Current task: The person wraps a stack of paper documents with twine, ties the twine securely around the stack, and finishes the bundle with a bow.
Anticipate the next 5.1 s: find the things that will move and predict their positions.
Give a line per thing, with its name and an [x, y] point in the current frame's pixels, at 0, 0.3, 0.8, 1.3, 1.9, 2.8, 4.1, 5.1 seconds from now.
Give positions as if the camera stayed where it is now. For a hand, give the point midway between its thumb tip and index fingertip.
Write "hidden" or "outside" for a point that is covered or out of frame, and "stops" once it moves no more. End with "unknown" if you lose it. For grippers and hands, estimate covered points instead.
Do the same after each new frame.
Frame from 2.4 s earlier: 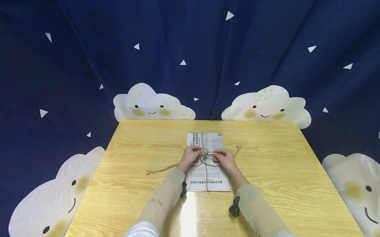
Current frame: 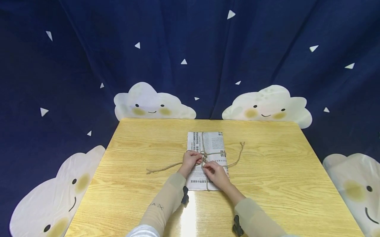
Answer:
right hand: [205, 168] [210, 162] [234, 161] [234, 151] [217, 141] [216, 144] [214, 151] [215, 168]

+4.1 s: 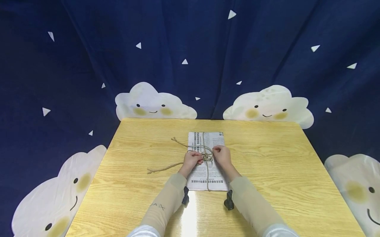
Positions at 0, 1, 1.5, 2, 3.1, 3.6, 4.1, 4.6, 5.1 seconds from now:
left hand: [204, 156] [207, 153] [213, 159] [210, 159] [206, 156] [201, 155] [193, 155] [188, 155] [186, 154]
right hand: [215, 151] [216, 168] [216, 169] [216, 169] [217, 163] [218, 162] [219, 161] [222, 158] [224, 156]

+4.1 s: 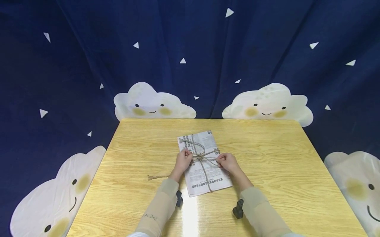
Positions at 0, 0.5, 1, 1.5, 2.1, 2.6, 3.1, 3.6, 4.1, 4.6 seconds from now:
left hand: [193, 155] [187, 155] [185, 154] [184, 153] [184, 153] stops
right hand: [219, 160] [221, 157] [223, 155] [225, 153] [224, 155] [219, 149] [209, 148] [207, 152] [208, 151] [209, 156]

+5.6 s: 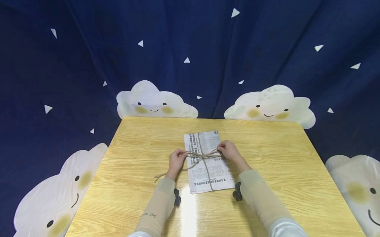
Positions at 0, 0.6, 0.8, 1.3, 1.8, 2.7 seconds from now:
left hand: [188, 153] [188, 147] [189, 146] [189, 145] [174, 118] [187, 114]
right hand: [220, 148] [221, 147] [222, 146] [223, 145] [247, 116] [241, 112]

